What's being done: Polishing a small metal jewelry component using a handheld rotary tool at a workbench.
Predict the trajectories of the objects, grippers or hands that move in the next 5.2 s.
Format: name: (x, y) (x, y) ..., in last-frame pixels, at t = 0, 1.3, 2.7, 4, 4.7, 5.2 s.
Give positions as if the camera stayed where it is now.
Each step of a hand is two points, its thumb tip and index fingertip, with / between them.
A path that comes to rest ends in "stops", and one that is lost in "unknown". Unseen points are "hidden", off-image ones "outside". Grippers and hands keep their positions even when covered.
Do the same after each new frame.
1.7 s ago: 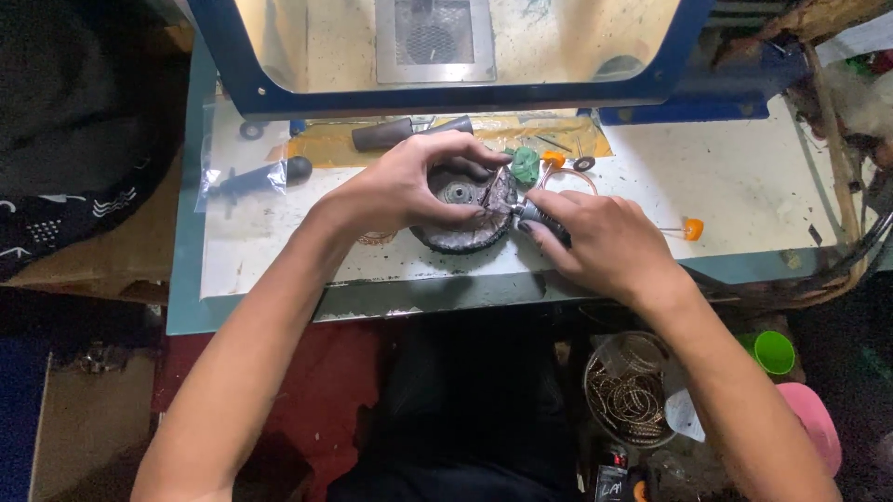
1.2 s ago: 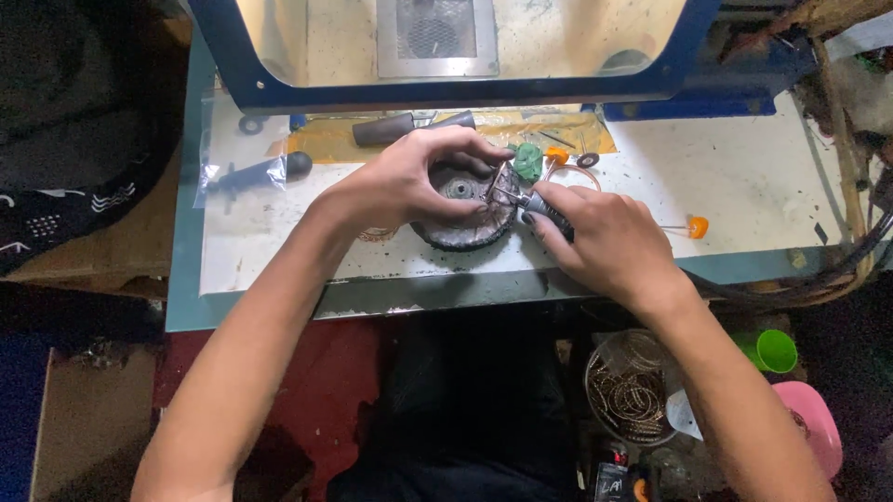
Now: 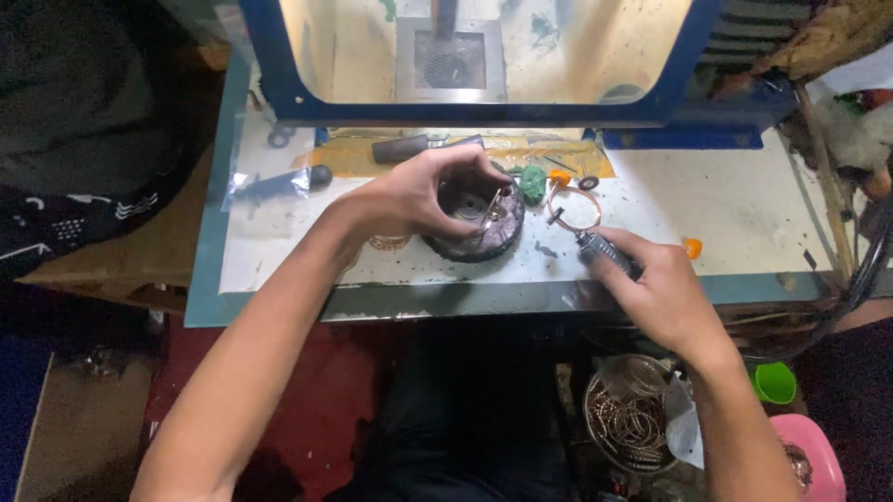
grey rotary tool handpiece: (608, 255) (639, 263) (652, 274) (623, 278) (489, 343) (498, 347)
rose-gold bangle: (493, 206) (379, 217) (383, 224) stops
rose-gold bangle: (573, 209) (573, 209) (564, 213) (458, 215) stops
small black brush wheel bit: (557, 216) (608, 195) (628, 201) (587, 229) (450, 321) (446, 340)
left hand: (477, 238)/(497, 195) (353, 271)/(371, 209) (574, 241)/(582, 236) (501, 270)/(497, 239) (516, 338)/(510, 309) (513, 353)/(511, 321)
right hand: (588, 257)/(585, 232) (627, 244)/(600, 237) (659, 264)/(639, 237) (608, 291)/(604, 250) (474, 269)/(419, 211) (366, 188)/(300, 156)

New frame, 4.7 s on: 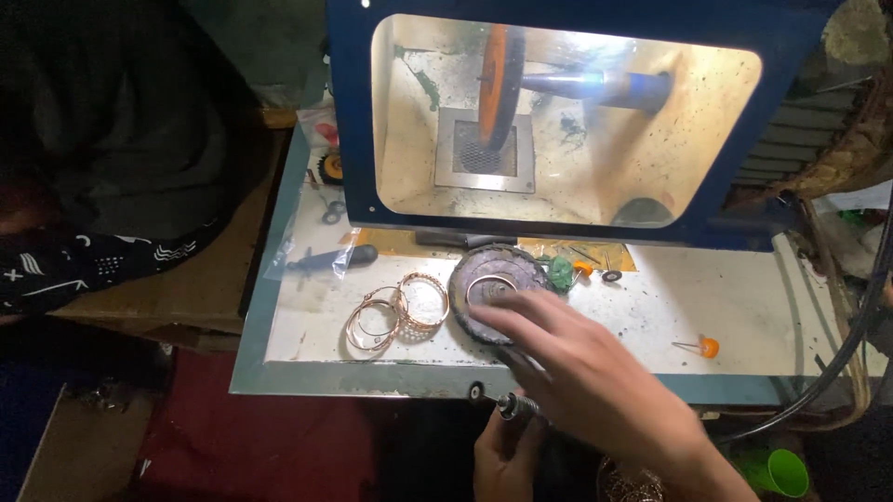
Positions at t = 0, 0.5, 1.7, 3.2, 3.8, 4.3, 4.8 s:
grey rotary tool handpiece: (513, 418) (523, 423) (558, 409) (556, 445) (559, 453) (571, 455) (577, 454)
black-handled chuck key: (329, 259) (334, 254) (658, 419) (655, 453) (633, 455) (641, 439) (695, 442)
small black brush wheel bit: (476, 392) (472, 412) (508, 377) (514, 425) (526, 438) (542, 425) (554, 429)
clear plastic zip bag: (315, 237) (325, 237) (341, 264) stops
left hand: (541, 417)/(535, 385) (538, 432)/(535, 397) (538, 399)/(569, 391) (531, 428)/(571, 457) (557, 429)/(580, 473) (564, 452)/(575, 470) (572, 428)/(588, 465)
right hand: (515, 359)/(471, 305) (409, 261)/(353, 229) (692, 409)/(651, 403) (645, 466)/(624, 425) (667, 462)/(657, 441) (652, 452)/(638, 412) (627, 419)/(663, 379)

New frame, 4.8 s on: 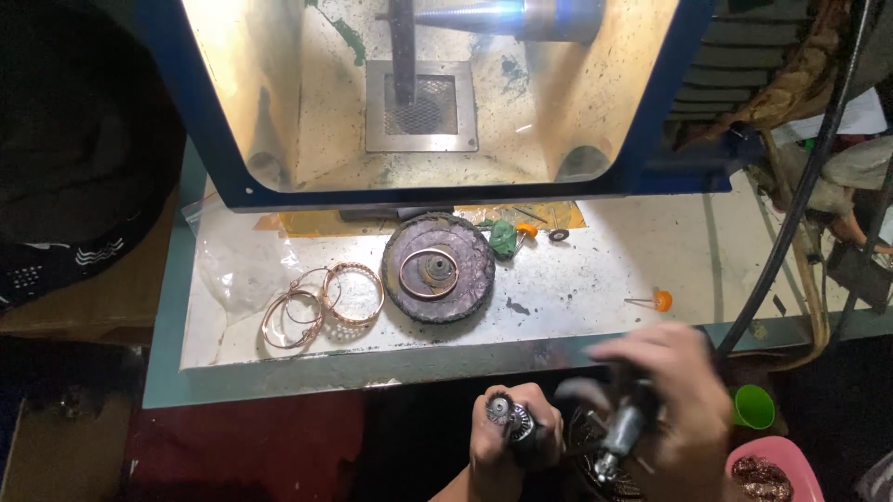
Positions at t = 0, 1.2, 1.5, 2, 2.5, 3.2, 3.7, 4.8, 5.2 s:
grey rotary tool handpiece: (525, 432) (509, 419) (518, 407) (527, 407) (523, 406) (513, 408) (473, 389) (484, 407) (498, 417)
black-handled chuck key: (631, 418) (687, 314) (666, 331) (624, 379) (599, 388) (565, 409) (605, 357) (553, 375) (556, 396)
small black brush wheel bit: (500, 409) (648, 216) stops
orange buffing wheel bit: (661, 300) (654, 304) (632, 299) (547, 356) (527, 362) (504, 371) (436, 337) (453, 359) (475, 369)
left hand: (517, 406)/(538, 440) (485, 407)/(519, 401) (492, 387)/(525, 391) (504, 381)/(544, 412) (507, 381)/(559, 380) (501, 380)/(557, 373) (450, 359)/(484, 356) (461, 370)/(506, 356) (480, 376)/(533, 367)
right hand: (566, 396)/(603, 350) (659, 304)/(676, 288) (631, 331)/(634, 300) (547, 377)/(554, 350) (528, 387)/(532, 358) (512, 397)/(523, 344) (599, 387)/(619, 314) (575, 414)/(564, 343) (580, 462)/(590, 391)

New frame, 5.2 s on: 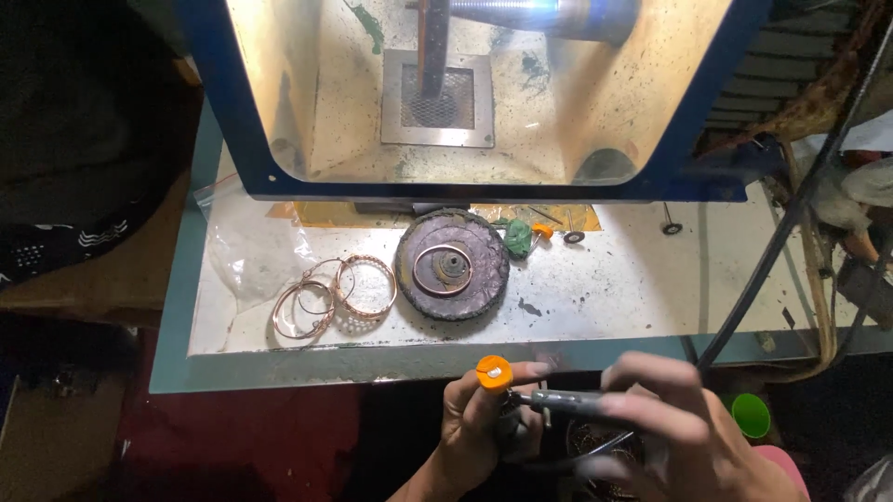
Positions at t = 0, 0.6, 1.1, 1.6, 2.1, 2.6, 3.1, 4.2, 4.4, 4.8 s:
grey rotary tool handpiece: (511, 421) (553, 457) (504, 406) (584, 409) (570, 282) (559, 273) (557, 271) (568, 275) (566, 282) (575, 302)
rose-gold bangle: (444, 269) (444, 269) (444, 269) (444, 269) (444, 269) (444, 269) (444, 269) (447, 267) (446, 270) (496, 277)
black-handled chuck key: (579, 404) (607, 426) (673, 378) (668, 276) stops
orange buffing wheel bit: (494, 372) (543, 416) (480, 366) (570, 364) (542, 223) (533, 219) (534, 219) (532, 218) (530, 222) (530, 242)
left hand: (494, 379)/(547, 372) (541, 416)/(597, 425) (478, 372)/(529, 362) (568, 375)/(598, 342) (511, 275)/(512, 235) (502, 274)/(515, 240) (497, 269)/(516, 239) (458, 289)/(455, 244) (446, 304)/(457, 260) (492, 299)/(515, 240)
right hand: (597, 470)/(612, 401) (587, 438)/(597, 403) (691, 388)/(673, 348) (574, 391)/(545, 359) (562, 289)/(575, 246) (559, 279)/(565, 244) (561, 279)/(567, 244) (561, 279)/(562, 243) (555, 288)/(562, 252) (567, 313)/(560, 278)

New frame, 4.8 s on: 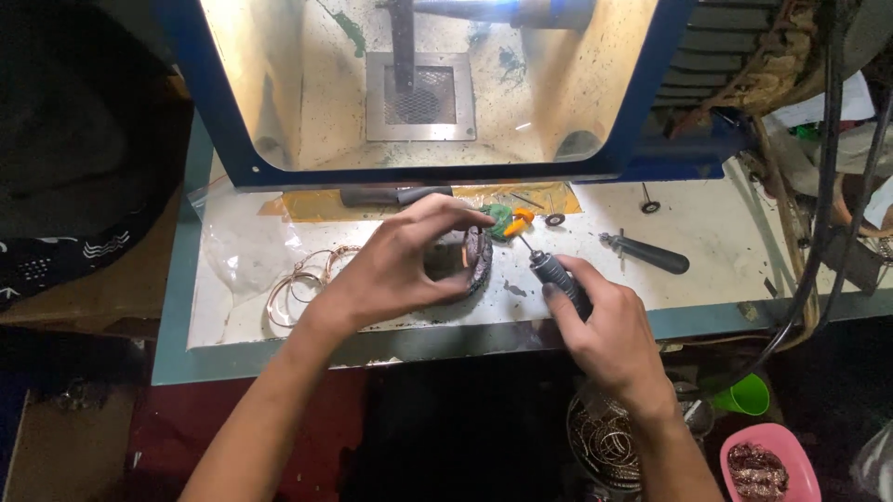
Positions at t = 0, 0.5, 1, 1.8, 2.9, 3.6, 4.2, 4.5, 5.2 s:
grey rotary tool handpiece: (560, 283) (525, 283) (521, 282) (520, 292) (522, 286) (519, 297) (521, 301) (523, 288) (519, 291)
orange buffing wheel bit: (513, 227) (474, 248) (470, 248) (463, 268) (469, 250) (460, 273) (460, 277) (468, 254) (462, 263)
left hand: (476, 279)/(494, 222) (462, 262)/(481, 235) (467, 261)/(483, 233) (463, 278)/(483, 234) (456, 285)/(479, 240) stops
right hand: (552, 293)/(545, 261) (512, 285)/(518, 267) (510, 280)/(515, 267) (507, 292)/(507, 277) (508, 293)/(514, 265) (508, 299)/(504, 275) (510, 304)/(502, 278) (508, 291)/(513, 265) (504, 291)/(508, 272)

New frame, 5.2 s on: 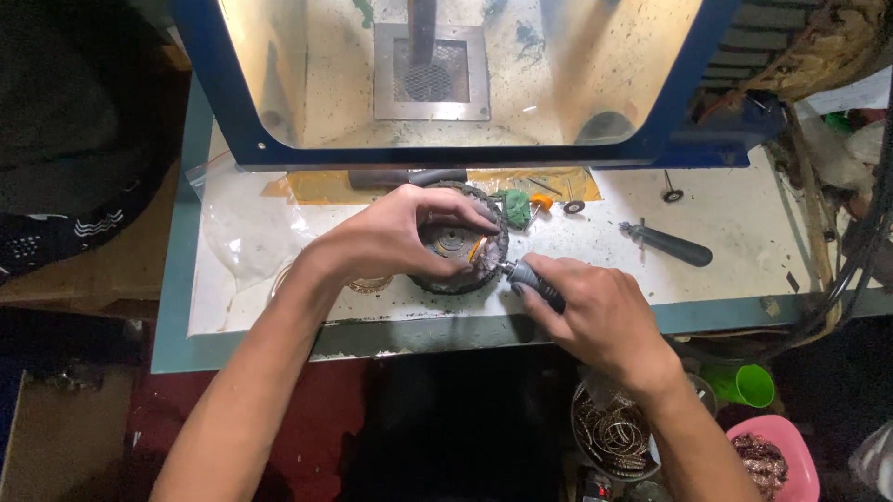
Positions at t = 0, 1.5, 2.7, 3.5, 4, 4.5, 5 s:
grey rotary tool handpiece: (534, 283) (569, 237) (581, 242) (557, 260) (536, 258) (534, 264) (532, 267)
rose-gold bangle: (477, 251) (488, 205) (501, 222) (495, 219) stops
orange buffing wheel bit: (474, 252) (541, 188) (548, 185) (503, 218) (486, 223) (484, 232) (478, 238)
left hand: (472, 283)/(495, 233) (484, 257)/(507, 219) (491, 247)/(524, 197) (489, 240)/(509, 201) (493, 231)/(507, 198) (492, 237)/(507, 198) (490, 238)/(508, 190)
right hand: (520, 283)/(522, 263) (570, 239)/(571, 213) (581, 242)/(579, 215) (545, 261)/(546, 240) (524, 257)/(527, 237) (519, 264)/(520, 242) (520, 270)/(517, 246)

